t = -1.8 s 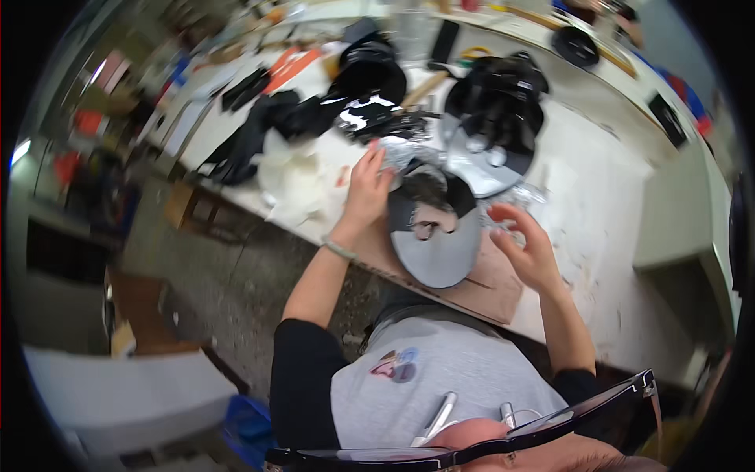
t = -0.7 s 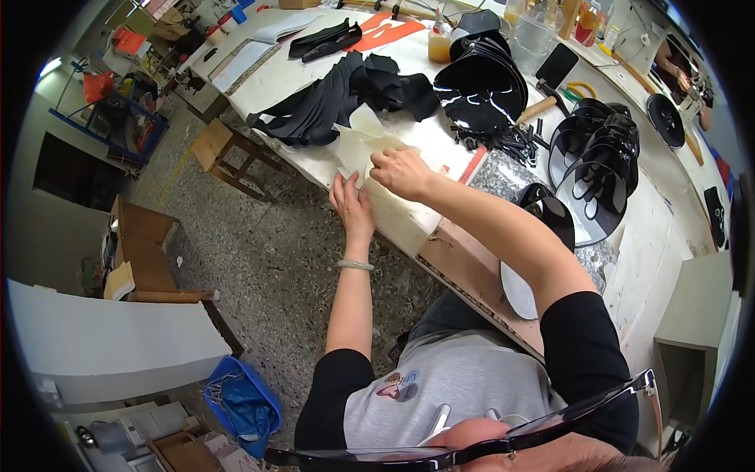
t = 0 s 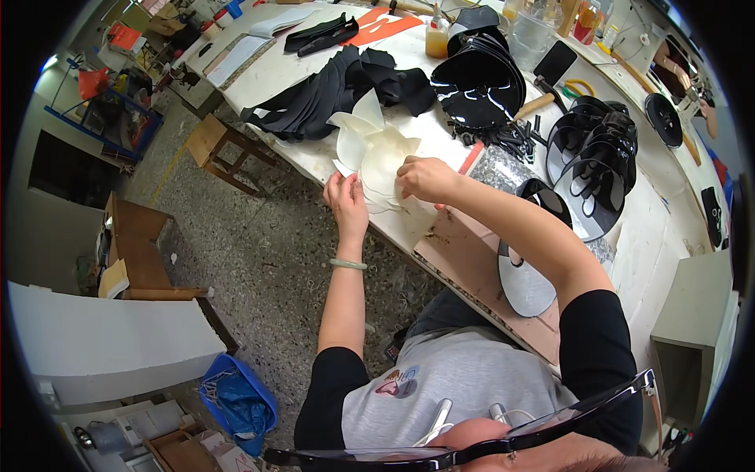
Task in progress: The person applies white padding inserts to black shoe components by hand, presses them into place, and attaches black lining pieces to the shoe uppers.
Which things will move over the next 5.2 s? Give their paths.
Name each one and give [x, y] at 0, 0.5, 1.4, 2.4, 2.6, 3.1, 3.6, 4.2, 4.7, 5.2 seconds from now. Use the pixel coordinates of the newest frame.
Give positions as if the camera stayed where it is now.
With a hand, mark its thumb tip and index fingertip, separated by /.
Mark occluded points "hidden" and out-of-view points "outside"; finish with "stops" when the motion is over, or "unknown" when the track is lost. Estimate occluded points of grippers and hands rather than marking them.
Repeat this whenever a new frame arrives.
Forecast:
black patent shoe upper with grey lining: [533, 245] [533, 245] [533, 245] [533, 245] [533, 245] [533, 245] [533, 245] [528, 257] [524, 240] [589, 296]
white toe padding insert: [387, 165] [392, 182] [472, 217] [517, 291] [515, 290] [515, 291] [514, 288] [510, 286] [494, 292] hidden
left hand: [361, 184]/[357, 178] [366, 182]/[362, 180] [358, 191]/[346, 176] [505, 294]/[497, 281] [504, 289]/[493, 278] [503, 289]/[494, 277] [494, 286]/[486, 268] [514, 218]/[512, 204] [526, 181]/[537, 164] [581, 259]/[593, 216]
right hand: [405, 198]/[408, 189] [371, 160]/[385, 179] [498, 233]/[494, 241] [546, 288]/[553, 283] [543, 285]/[549, 281] [539, 284]/[548, 279] [533, 320]/[541, 288] [533, 295]/[535, 278] [567, 247]/[568, 227] [612, 246]/[620, 244]

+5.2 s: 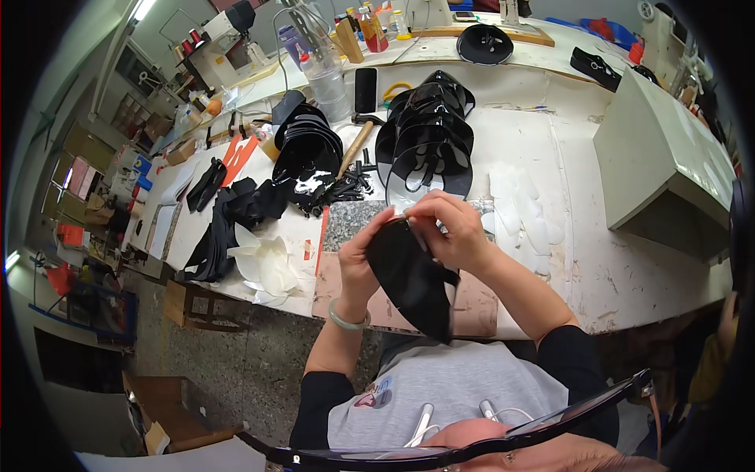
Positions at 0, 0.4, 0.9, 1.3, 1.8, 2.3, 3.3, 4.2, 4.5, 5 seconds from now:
black patent shoe upper with grey lining: [413, 274] [429, 282] [411, 296] [441, 274] [414, 252] [378, 280] [433, 206] [429, 180] [424, 183] [424, 183]
white toe padding insert: hidden hidden hidden hidden hidden hidden [431, 240] [429, 214] [416, 209] [416, 209]
left hand: [401, 247]/[391, 208] [395, 264]/[402, 232] [409, 272]/[396, 239] [408, 263]/[405, 215] [422, 274]/[412, 239] [376, 302]/[364, 266] [409, 189]/[395, 171] [406, 186]/[396, 165] [311, 224]/[299, 215] [255, 279]/[242, 275]
right hand: [412, 219]/[414, 212] [431, 238]/[429, 228] [430, 267]/[431, 258] [457, 245]/[453, 236] [462, 264]/[457, 252] [467, 279]/[435, 241] [458, 173]/[475, 146] [456, 178]/[467, 146] [451, 202]/[454, 175] [348, 295]/[339, 282]

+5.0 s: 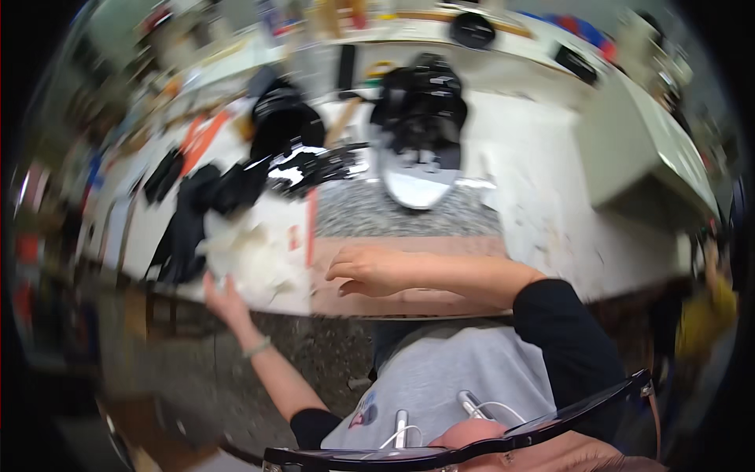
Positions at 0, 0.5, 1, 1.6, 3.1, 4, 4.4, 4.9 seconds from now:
bunch of white heel inserts: [538, 196] [538, 196] [539, 197] [537, 209] [528, 204] [524, 207] [525, 206] [533, 212]
white heel insert: hidden hidden hidden hidden [638, 190] [582, 273] [590, 271] [590, 271]
left hand: [227, 276]/[211, 273] [452, 215]/[446, 185] [501, 187]/[491, 146] [492, 198]/[482, 161] [493, 197]/[482, 158] [500, 199]/[493, 184] [509, 207]/[499, 182] [523, 219]/[517, 191]
right hand: [351, 285]/[339, 271] [523, 216]/[531, 209] [521, 212]/[523, 209] [619, 174]/[620, 173] [645, 186]/[645, 181] [583, 242]/[579, 239] [585, 234]/[586, 229] [548, 216]/[546, 207]

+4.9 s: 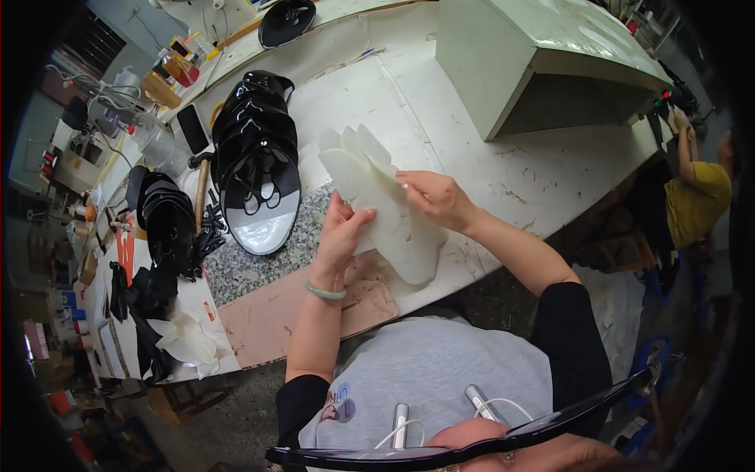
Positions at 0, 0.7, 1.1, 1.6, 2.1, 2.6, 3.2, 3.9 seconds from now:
bunch of white heel inserts: [380, 201] [384, 202] [384, 202] [384, 202] [384, 202] [384, 202] [372, 203] [340, 228]
white heel insert: [377, 156] [459, 183] hidden hidden hidden hidden hidden hidden
white heel insert: hidden [484, 194] [510, 229] [421, 226] [473, 209] [519, 108] hidden hidden
left hand: [373, 213]/[362, 181] [380, 206]/[326, 163] [485, 250]/[498, 253] [388, 227]/[378, 204] [456, 201]/[442, 161] [339, 198]/[315, 172] [346, 192]/[304, 164] [364, 245]/[368, 232]
right hand: [408, 191]/[406, 180] [511, 197]/[504, 184] [525, 175]/[518, 174] [477, 66]/[478, 60] [518, 129]/[514, 130] [525, 102]/[526, 95] [519, 127]/[519, 124] [401, 260]/[412, 233]

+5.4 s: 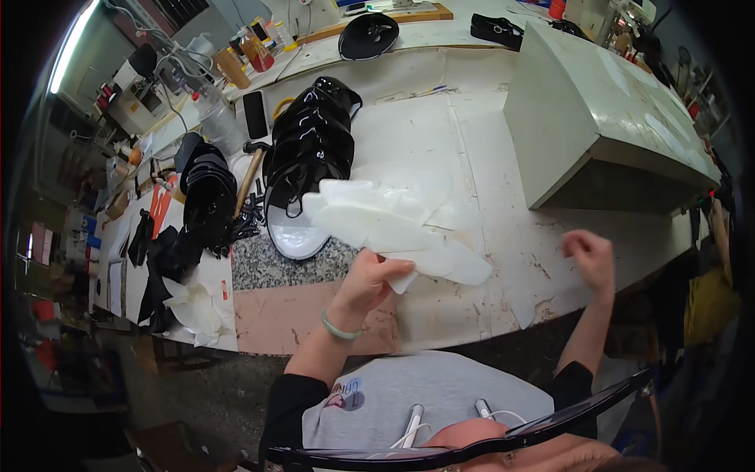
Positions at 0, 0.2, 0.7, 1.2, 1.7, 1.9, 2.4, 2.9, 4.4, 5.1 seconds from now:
bunch of white heel inserts: [389, 230] [415, 220] [369, 284] [369, 244] [451, 198] [435, 183] [427, 213] [486, 229] hidden hidden
white heel insert: hidden hidden [415, 326] [617, 230] hidden hidden hidden hidden hidden hidden
black shoe upper with strap: hidden hidden hidden hidden hidden hidden hidden hidden [211, 199] [227, 197]
left hand: [414, 263]/[420, 236] [432, 285]/[441, 264] [396, 302]/[402, 276] [344, 268]/[354, 245] [348, 233]/[355, 202] [354, 237]/[356, 205] [416, 261]/[399, 216] [396, 223]/[402, 184] [183, 206]/[173, 204] [197, 206]/[197, 215]
right hand: [576, 238]/[576, 233] [458, 295]/[455, 273] [424, 292]/[413, 282] [642, 264]/[638, 257] [621, 171]/[622, 171] [611, 168]/[616, 167] [604, 233]/[606, 225] [573, 277]/[572, 273] [451, 311]/[448, 310] [449, 315]/[445, 312]

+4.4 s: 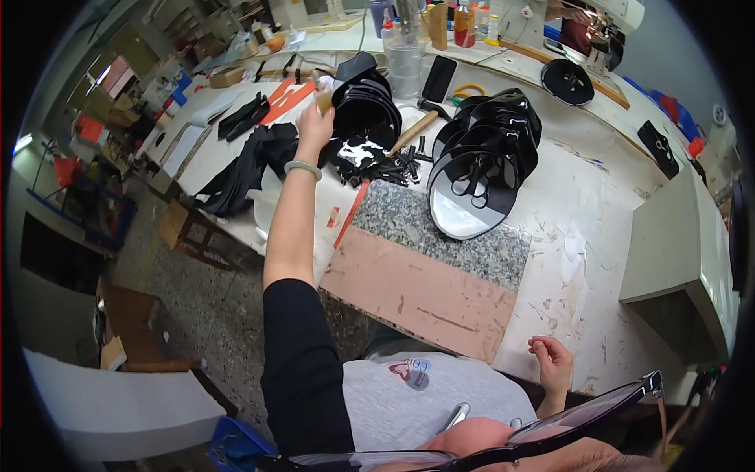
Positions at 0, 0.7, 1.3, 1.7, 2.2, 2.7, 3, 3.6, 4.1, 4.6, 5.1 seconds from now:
white heel insert: [588, 361] [588, 361] [588, 361] [588, 361] [588, 361] [588, 361] [584, 357] [605, 354] [570, 332] [594, 311] [590, 312]
black shoe upper with strap: [363, 124] [368, 131] [375, 76] [484, 250] [480, 251] [480, 251] [480, 251] [480, 251] [480, 251] [545, 265] [547, 266]
left hand: [331, 111]/[318, 103] [333, 120]/[328, 128] [352, 72]/[353, 61] [451, 305]/[468, 292] [496, 456]/[574, 443] [536, 303]/[548, 264] [502, 295]/[509, 268] [565, 364]/[580, 333] [553, 319]/[559, 297] [562, 275]/[548, 286] [564, 279]/[557, 300]
right hand: [537, 344]/[534, 342] [533, 346]/[529, 343] [526, 353]/[525, 349] [531, 366]/[531, 360] [576, 364]/[576, 359] [584, 359]/[597, 350] [576, 338]/[591, 333] [596, 341]/[613, 328] [568, 328]/[563, 323] [583, 310]/[584, 295] [574, 312]/[579, 294]

